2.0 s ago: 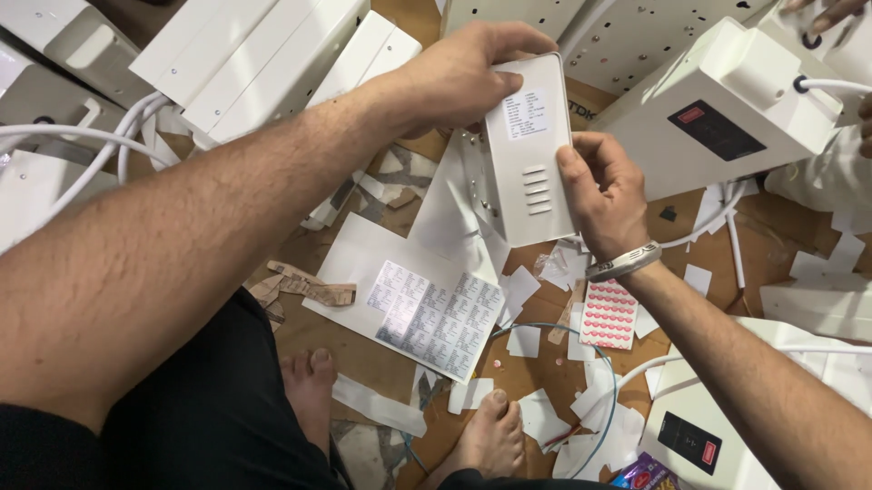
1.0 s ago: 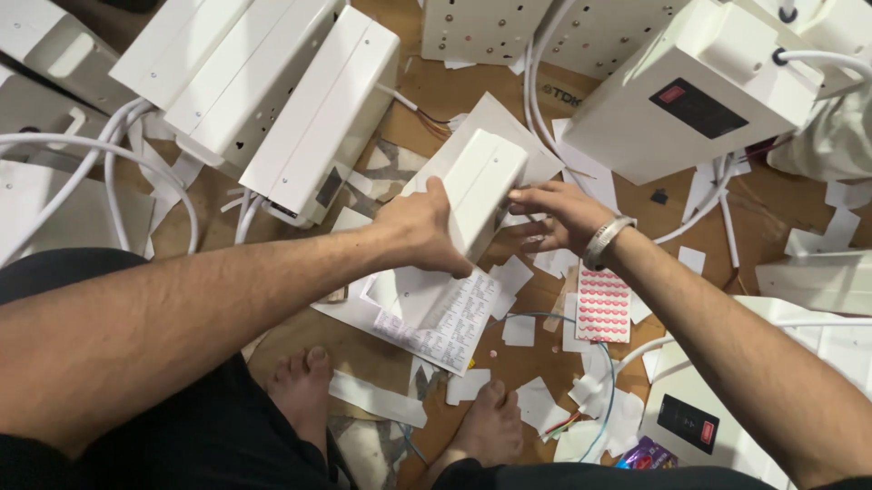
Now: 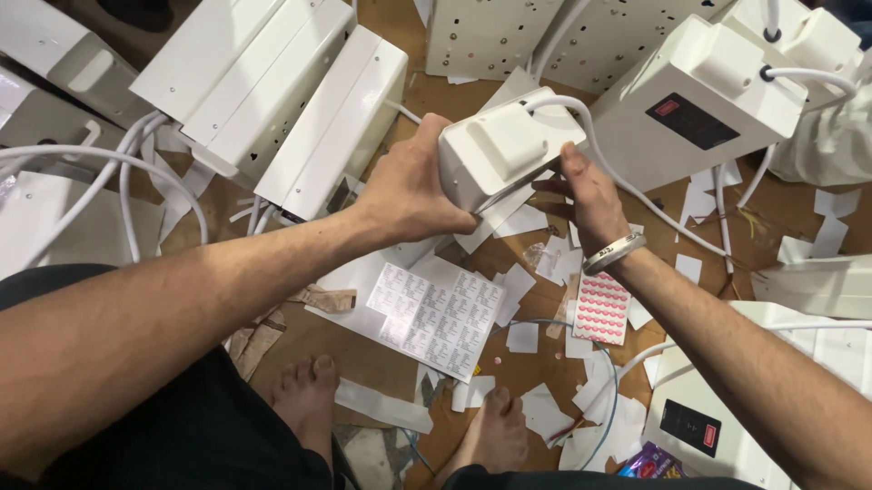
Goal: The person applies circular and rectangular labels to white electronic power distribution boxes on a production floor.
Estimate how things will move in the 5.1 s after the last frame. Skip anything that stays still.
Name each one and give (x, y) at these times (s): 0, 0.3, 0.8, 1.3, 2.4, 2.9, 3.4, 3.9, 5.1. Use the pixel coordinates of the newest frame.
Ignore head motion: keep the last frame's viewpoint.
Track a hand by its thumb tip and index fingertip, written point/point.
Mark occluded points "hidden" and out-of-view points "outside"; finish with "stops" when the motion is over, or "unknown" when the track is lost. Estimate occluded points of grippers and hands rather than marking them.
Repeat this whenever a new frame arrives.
white metal power box with cable: (490, 163) (485, 155) (470, 145) (481, 144) (494, 145) (496, 154) (504, 135) (460, 135) (482, 219)
left hand: (469, 223)/(451, 138) (455, 202)/(450, 108) (445, 181)/(448, 96) (461, 183)/(451, 74) (499, 189)/(463, 81) (477, 219)/(462, 129) (483, 174)/(484, 78) (440, 155)/(449, 73) (446, 233)/(489, 167)
right hand: (573, 148)/(544, 155) (560, 135)/(542, 141) (542, 83)/(517, 98) (559, 79)/(526, 93) (560, 89)/(531, 98) (578, 90)/(544, 103) (574, 98)/(548, 106) (544, 102)/(560, 96) (502, 193)/(473, 222)

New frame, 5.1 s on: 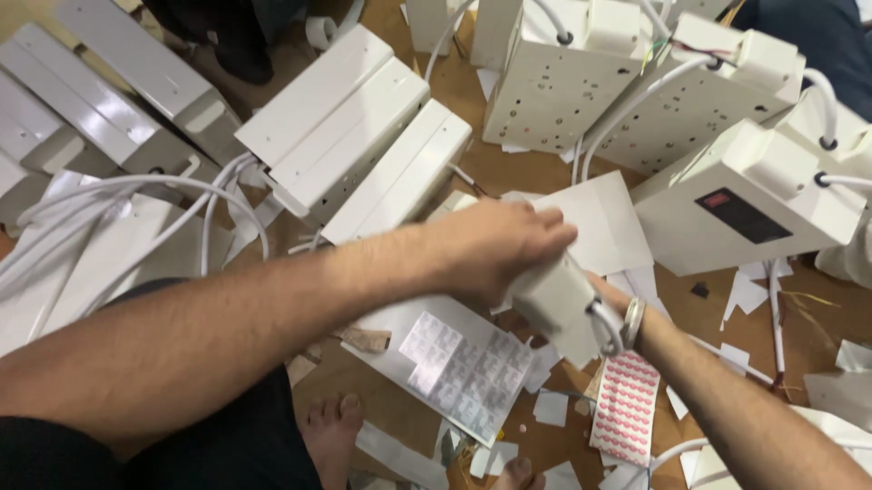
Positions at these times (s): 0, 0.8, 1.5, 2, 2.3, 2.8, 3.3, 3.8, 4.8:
white metal power box with cable: (538, 289) (502, 301) (542, 238) (455, 123) (414, 155) (332, 117) (148, 115) outside outside
left hand: (509, 301)/(556, 246) (505, 247)/(468, 243) (525, 208)/(505, 195) (393, 108)/(385, 75) (350, 181)/(319, 128) (237, 113)/(238, 116) outside/(59, 117) outside outside
right hand: (557, 264)/(524, 288) (535, 267)/(502, 287) (593, 254)/(574, 247) (496, 149)/(486, 121) (441, 159)/(445, 150) (365, 97)/(402, 108) (252, 124)/(299, 112) (295, 157)/(301, 153) outside

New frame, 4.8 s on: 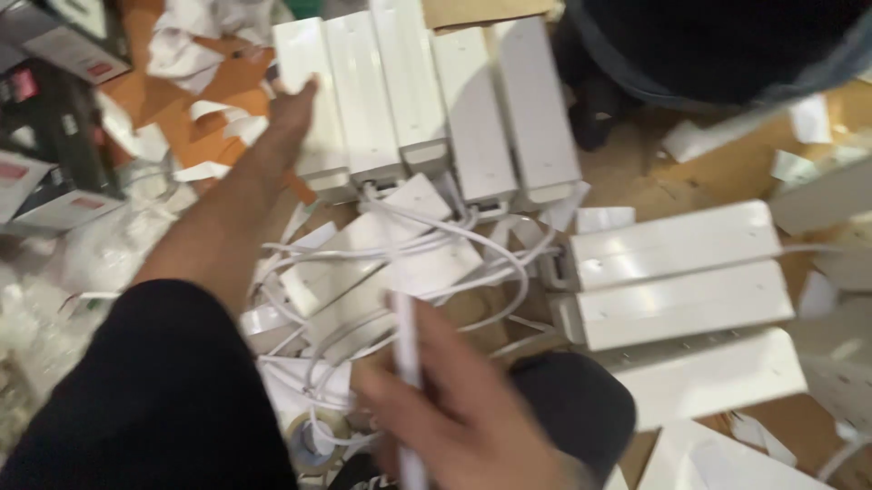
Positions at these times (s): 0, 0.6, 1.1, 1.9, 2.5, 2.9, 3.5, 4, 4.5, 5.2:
left hand: (320, 78)/(285, 71) outside outside outside/(797, 459) outside outside outside outside outside outside
right hand: (372, 395)/(381, 304) outside outside outside outside outside outside outside outside outside

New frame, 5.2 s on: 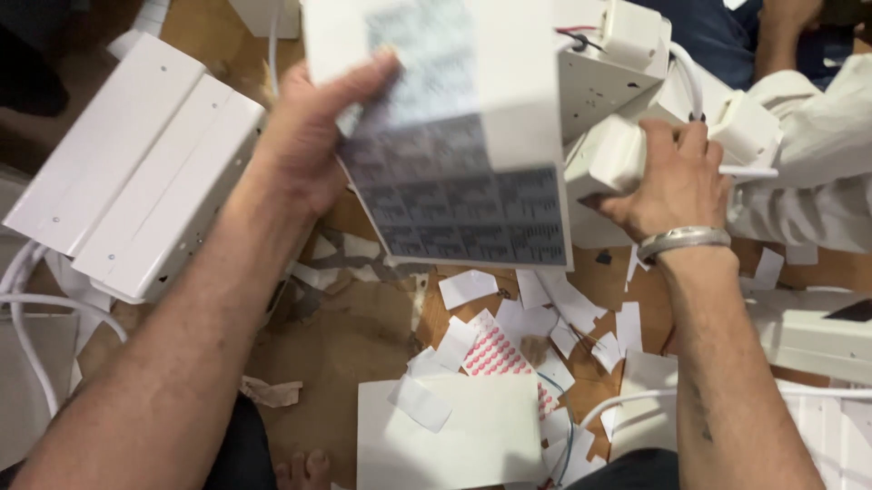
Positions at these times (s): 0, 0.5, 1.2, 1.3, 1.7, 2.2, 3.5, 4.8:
white metal power box with cable: (627, 166) (610, 246) (545, 277) (538, 284) (529, 312) (501, 306) (503, 321) (510, 295)
sheet of rectangular silver labels: (443, 122) (439, 135) (417, 119) (417, 126) (437, 136) (410, 80) (460, 121) (500, 192)
left hand: (382, 70)/(394, 64) (411, 111)/(411, 94) (342, 50)/(351, 49) (342, 54)/(355, 47) (361, 66)/(361, 65) (263, 22)/(314, 53) (346, 79)/(405, 74) (493, 310)/(516, 197)
right hand: (606, 204)/(649, 124) (575, 242)/(591, 195) (557, 276)/(606, 220) (549, 290)/(604, 226) (544, 373)/(587, 285) (479, 291)/(524, 218) (573, 292)/(517, 254) (555, 265)/(562, 208)

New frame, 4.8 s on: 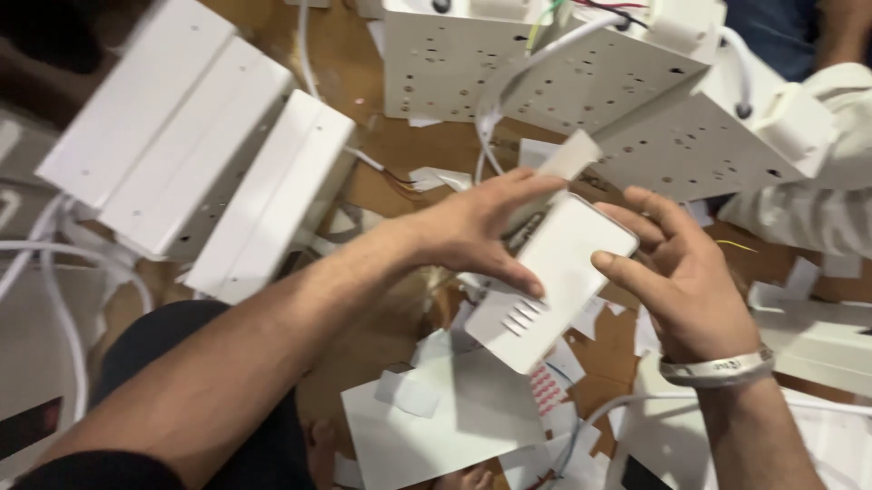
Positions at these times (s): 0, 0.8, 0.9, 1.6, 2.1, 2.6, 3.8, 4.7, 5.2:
white metal power box with cable: (548, 283) (581, 299) (577, 298) (555, 307) (558, 316) (553, 316) (550, 314) stops
sheet of rectangular silver labels: (552, 174) (566, 108) (574, 112) (705, 204) (671, 209) (693, 232) (689, 234) (687, 236) (677, 237)
single rectangular silver label: hidden hidden hidden (673, 152) (670, 168) (681, 179) (671, 178) (669, 171) (833, 130)
left hand: (533, 298)/(568, 181) (481, 45)/outside (440, 28)/outside (582, 231)/(596, 151) (570, 240)/(601, 129) (562, 240)/(605, 134) (569, 239)/(599, 138) (572, 234)/(595, 137) (570, 235)/(586, 132)
right hand: (605, 256)/(618, 196) (619, 258)/(609, 216) (616, 257)/(607, 226) (726, 181)/(702, 155) (697, 204)/(732, 158) (698, 183)/(710, 138) (703, 168)/(712, 154) (696, 184)/(702, 165) outside

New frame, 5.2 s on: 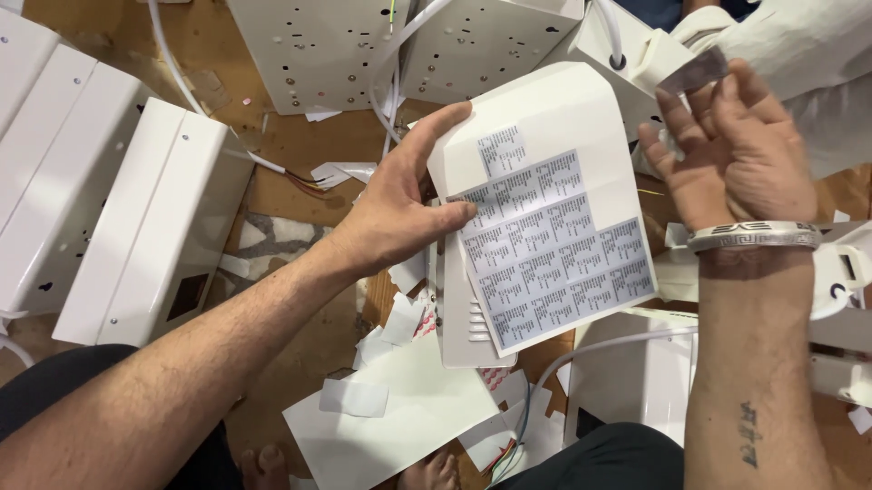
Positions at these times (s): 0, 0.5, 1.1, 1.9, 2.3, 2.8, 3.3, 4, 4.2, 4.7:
white metal power box with cable: (458, 297) (458, 297) (475, 282) (473, 277) (465, 281) (469, 288) (469, 288) (518, 294) stops
sheet of rectangular silver labels: (542, 207) (544, 213) (564, 200) (571, 307) (518, 328) stops
single rectangular silver label: (692, 72) (652, 87) (661, 118) (608, 264) (555, 200) (518, 222) (535, 185) (517, 281) (520, 279) (525, 274)
left hand: (468, 215)/(466, 106) (470, 214)/(462, 109) (478, 221)/(479, 113) (459, 208)/(499, 173) (457, 214)/(502, 185) (503, 215)/(504, 207) (511, 199)/(514, 185) (539, 218)/(559, 221) (533, 213)/(557, 220) (527, 216)/(554, 222)
right hand: (732, 81)/(732, 63) (680, 82)/(693, 63) (634, 148)/(642, 141) (592, 259)/(606, 262) (574, 192)/(571, 143) (530, 214)/(540, 142) (529, 207)/(523, 205) (534, 295)/(522, 303) (534, 292)/(523, 303) (540, 285)/(528, 304)

